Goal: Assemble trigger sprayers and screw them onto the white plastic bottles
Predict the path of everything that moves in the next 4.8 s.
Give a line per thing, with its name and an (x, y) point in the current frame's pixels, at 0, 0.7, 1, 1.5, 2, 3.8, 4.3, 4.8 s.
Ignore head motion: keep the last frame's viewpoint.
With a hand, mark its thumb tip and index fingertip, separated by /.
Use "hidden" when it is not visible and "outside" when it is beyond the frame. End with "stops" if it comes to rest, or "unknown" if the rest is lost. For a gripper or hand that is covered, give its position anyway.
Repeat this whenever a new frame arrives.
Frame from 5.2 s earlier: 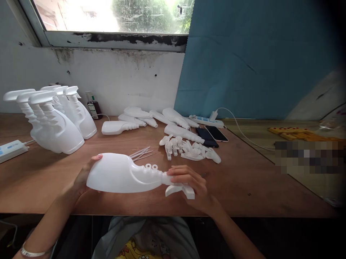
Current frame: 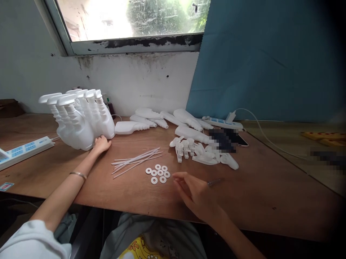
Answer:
white trigger sprayer: (179, 152) (179, 152) (179, 155) (162, 182) (156, 189) (159, 191) stops
white ring washer: (154, 181) (154, 179) (156, 193) (156, 202) (152, 184) hidden hidden hidden
left hand: (112, 139)/(108, 138) (154, 194)/(159, 181) (158, 218)/(161, 207) (152, 203)/(156, 204) (155, 183)/(157, 185) (154, 195)/(156, 190) (155, 196)/(157, 191) (158, 200)/(157, 186)
right hand: (177, 182)/(172, 178) (179, 169)/(178, 155) (183, 168)/(180, 156) (170, 186)/(169, 187) (163, 196)/(162, 198) unknown

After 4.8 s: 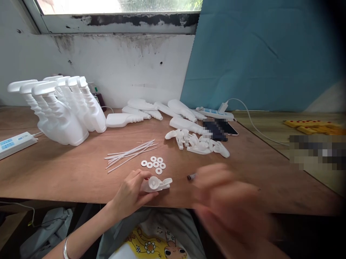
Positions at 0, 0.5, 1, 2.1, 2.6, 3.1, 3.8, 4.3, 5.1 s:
thin white dip tube: hidden (138, 152) (137, 140) (132, 138) (152, 161) (132, 140) (158, 153) (161, 160) (162, 134)
left hand: (155, 192)/(153, 178) (121, 166)/(122, 168) (138, 161)/(139, 155) (149, 177)/(151, 174) (150, 180)/(154, 177) (149, 177)/(150, 172) (152, 177)/(151, 180) (152, 179)/(151, 184) (127, 160)/(127, 162)
right hand: (189, 199)/(187, 191) (157, 191)/(150, 178) (155, 190)/(150, 177) (154, 190)/(150, 178) (154, 191)/(150, 177) (155, 190)/(150, 177) (153, 189)/(151, 176) (154, 191)/(151, 181) (156, 185)/(153, 171)

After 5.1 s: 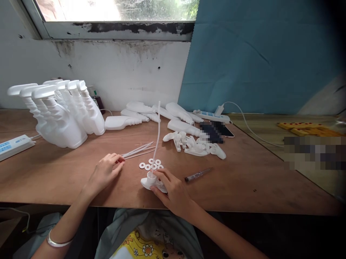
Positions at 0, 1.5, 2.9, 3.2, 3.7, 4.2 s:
white plastic bottle: (119, 123) (127, 122) (138, 136) (147, 149) (136, 171) (131, 162)
white trigger sprayer: (152, 183) (212, 157) (199, 157) (191, 168) (177, 182) (183, 176)
thin white dip tube: (159, 137) (166, 132) (172, 149) hidden hidden hidden
left hand: (125, 162)/(125, 164) (128, 128)/(125, 120) (136, 146)/(134, 132) (139, 161)/(140, 145) (127, 183)/(127, 164) (107, 167)/(102, 161)
right hand: (153, 186)/(150, 173) (204, 157)/(208, 149) (195, 157)/(194, 150) (177, 171)/(187, 160) (169, 188)/(171, 177) (168, 181)/(173, 173)

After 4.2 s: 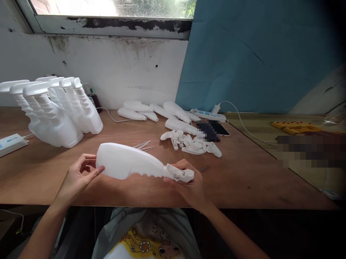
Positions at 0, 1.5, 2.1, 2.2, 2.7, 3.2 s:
white plastic bottle: (128, 161) (119, 179) (116, 165) (117, 162) (120, 163) (112, 174)
white trigger sprayer: (180, 174) (178, 206) (170, 186) (182, 170) (186, 167) (188, 202)
left hand: (103, 166)/(99, 161) (95, 162)/(94, 161) (92, 162)/(85, 156) (89, 165)/(79, 160) (86, 166)/(79, 160) unknown
right hand: (165, 179)/(170, 172) (170, 194)/(168, 207) (163, 187)/(165, 180) (166, 174)/(172, 169) (172, 169)/(177, 166) (175, 194)/(178, 198)

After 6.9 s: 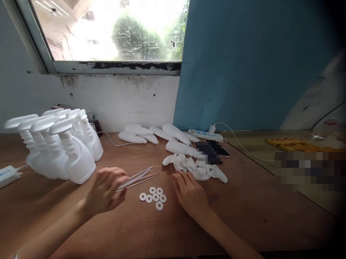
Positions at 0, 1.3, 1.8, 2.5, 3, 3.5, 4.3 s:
white ring washer: (143, 196) (143, 196) (148, 190) (149, 172) (153, 173) hidden hidden
white trigger sprayer: (168, 160) hidden (169, 160) (157, 169) (156, 172) (157, 174) (152, 175)
left hand: (122, 185)/(126, 178) (147, 192)/(147, 189) (146, 190)/(145, 190) (149, 172)/(147, 173) (152, 173)/(151, 171) (152, 176)/(154, 172) (151, 180)/(151, 178)
right hand: (177, 180)/(173, 176) (162, 172)/(161, 179) (172, 159)/(171, 160) (158, 170)/(157, 167) (156, 177)/(155, 167) (153, 178)/(154, 169) (152, 181)/(154, 178)

